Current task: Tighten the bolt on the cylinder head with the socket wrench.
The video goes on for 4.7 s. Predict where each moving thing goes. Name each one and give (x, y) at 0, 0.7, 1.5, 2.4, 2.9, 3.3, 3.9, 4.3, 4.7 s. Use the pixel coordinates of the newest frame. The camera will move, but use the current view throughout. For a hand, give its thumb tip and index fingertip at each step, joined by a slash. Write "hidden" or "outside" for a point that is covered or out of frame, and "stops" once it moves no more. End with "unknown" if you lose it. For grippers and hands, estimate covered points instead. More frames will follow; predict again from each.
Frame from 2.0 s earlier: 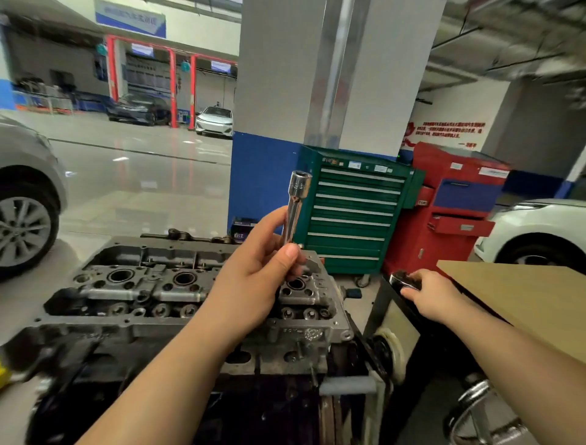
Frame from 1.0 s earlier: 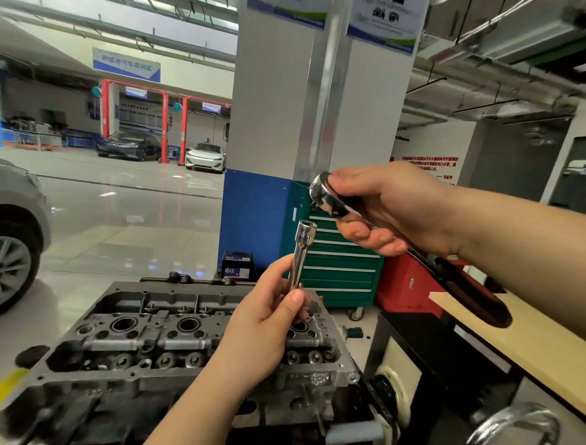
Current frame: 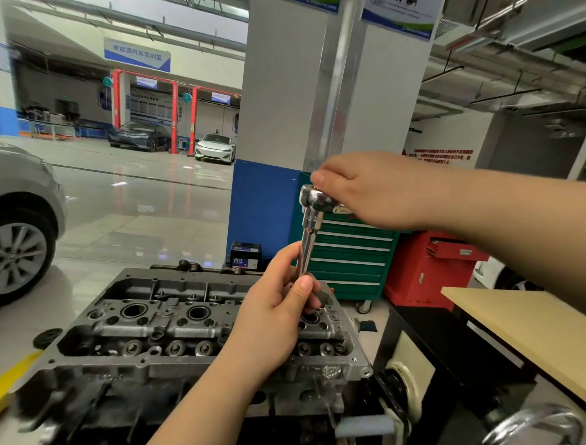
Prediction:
chrome socket extension bar with black bit: (305, 257) (299, 254) (301, 255) (296, 262) (301, 262) (299, 262) (300, 262) (301, 265) (305, 274)
ratchet wrench with black and red handle: (343, 207) (322, 195) (321, 196) (409, 204) (443, 216) (322, 199) (313, 200) (368, 194) (359, 205)
left hand: (305, 277)/(316, 245) (302, 267)/(319, 267) (306, 269)/(318, 271) (312, 277)/(322, 265) (311, 277)/(322, 263) (305, 277)/(312, 274) (308, 279)/(316, 274) (309, 283)/(312, 271) (315, 295)/(320, 275)
right hand: (309, 173)/(334, 204) (309, 205)/(275, 188) (301, 203)/(274, 187) (278, 196)/(320, 210) (296, 198)/(302, 199) (301, 197)/(281, 190) (289, 172)/(305, 211) (291, 170)/(313, 207) (294, 179)/(332, 211)

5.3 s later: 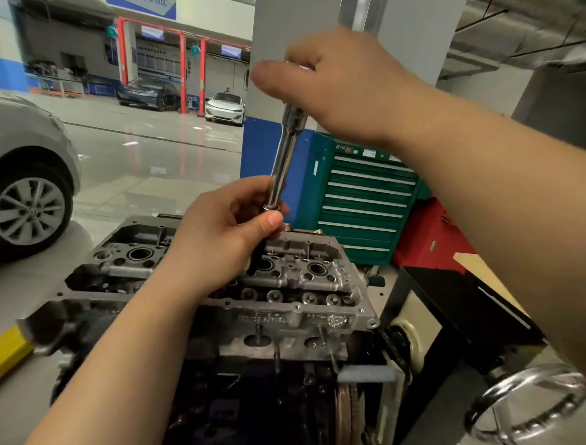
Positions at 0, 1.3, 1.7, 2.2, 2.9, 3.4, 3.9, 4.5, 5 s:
chrome socket extension bar with black bit: (276, 188) (245, 179) (221, 157) (254, 178) (252, 181) (247, 180) (248, 180) (241, 189) (237, 188)
ratchet wrench with black and red handle: (343, 103) (357, 76) (442, 226) (417, 264) (426, 271) (428, 280) (432, 302) stops
left hand: (278, 213)/(287, 181) (230, 206)/(242, 180) (228, 186)/(231, 157) (256, 208)/(262, 178) (253, 209)/(260, 180) (246, 205)/(252, 176) (242, 208)/(250, 183) (243, 208)/(239, 189) (240, 207)/(244, 188)
right hand: (253, 59)/(308, 95) (346, 5)/(311, 24) (391, 151)/(386, 165) (406, 275)/(392, 245) (425, 276)/(407, 252) (301, 216)/(291, 206) (228, 259)/(224, 259) (226, 265)/(214, 259) (226, 265)/(217, 268)

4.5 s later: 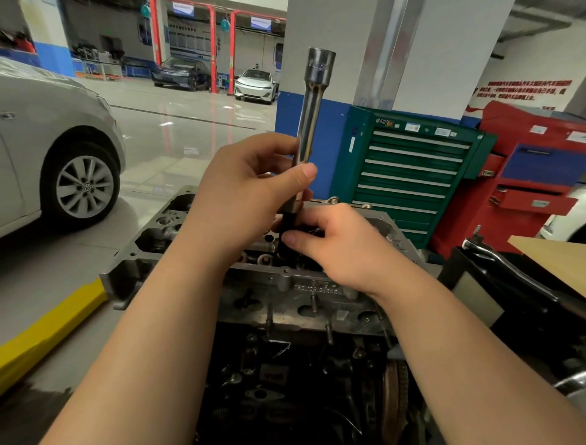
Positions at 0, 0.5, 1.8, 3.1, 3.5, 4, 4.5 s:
chrome socket extension bar with black bit: (303, 151) (300, 149) (308, 157) (298, 155) (297, 156) (295, 154) (309, 166)
left hand: (306, 171)/(299, 153) (303, 170)/(307, 150) (317, 172)/(309, 153) (317, 160)/(312, 135) (319, 157)/(294, 161) (312, 156)/(302, 144) (297, 151)/(294, 121)
right hand: (283, 232)/(271, 226) (283, 232)/(275, 234) (276, 232)/(283, 230) (292, 202)/(291, 184) (284, 212)/(287, 192) (285, 206)/(284, 197) (288, 204)/(285, 184)

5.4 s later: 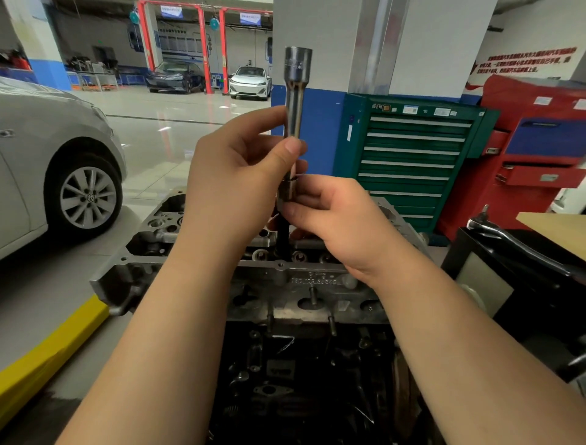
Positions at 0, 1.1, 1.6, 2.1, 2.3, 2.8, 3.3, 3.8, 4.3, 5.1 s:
left hand: (289, 147)/(286, 117) (299, 157)/(288, 116) (291, 152)/(285, 118) (292, 154)/(290, 119) (304, 157)/(293, 123) (287, 149)/(280, 109) (285, 145)/(282, 112) (307, 148)/(300, 117) (295, 150)/(287, 110) (298, 159)/(294, 130)

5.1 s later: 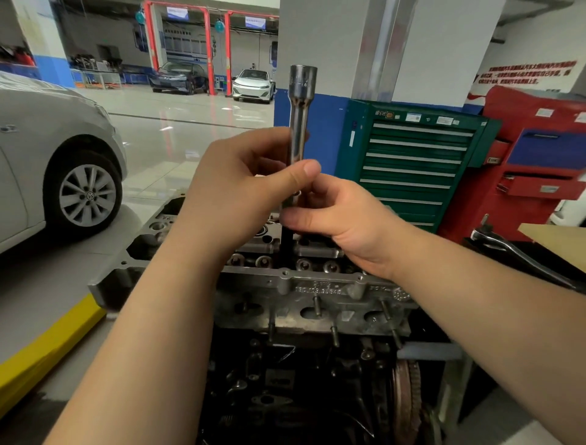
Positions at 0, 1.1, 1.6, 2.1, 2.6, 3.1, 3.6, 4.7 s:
left hand: (307, 166)/(303, 136) (314, 154)/(306, 149) (290, 159)/(294, 129) (287, 166)/(293, 147) (286, 166)/(287, 140) (296, 167)/(294, 137) (299, 165)/(297, 142) (305, 153)/(314, 129)
right hand: (285, 217)/(278, 192) (291, 208)/(285, 192) (290, 220)/(276, 205) (289, 220)/(279, 206) (288, 223)/(281, 204) (285, 224)/(284, 207) (284, 225)/(280, 203) (278, 226)/(284, 204)

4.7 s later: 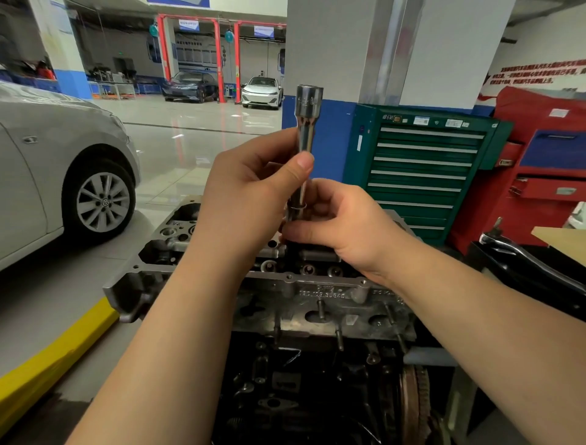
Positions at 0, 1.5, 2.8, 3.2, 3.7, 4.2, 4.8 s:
ratchet wrench with black and red handle: (540, 266) (540, 266) (513, 246) (514, 231) (534, 113) outside hidden
left hand: (307, 161)/(316, 137) (305, 157)/(307, 148) (305, 151)/(334, 167) stops
right hand: (282, 231)/(288, 210) (289, 222)/(274, 207) (483, 248)/(501, 235) (492, 244)/(501, 225) (425, 58)/(401, 77) (338, 37)/(315, 74) (324, 47)/(291, 82)

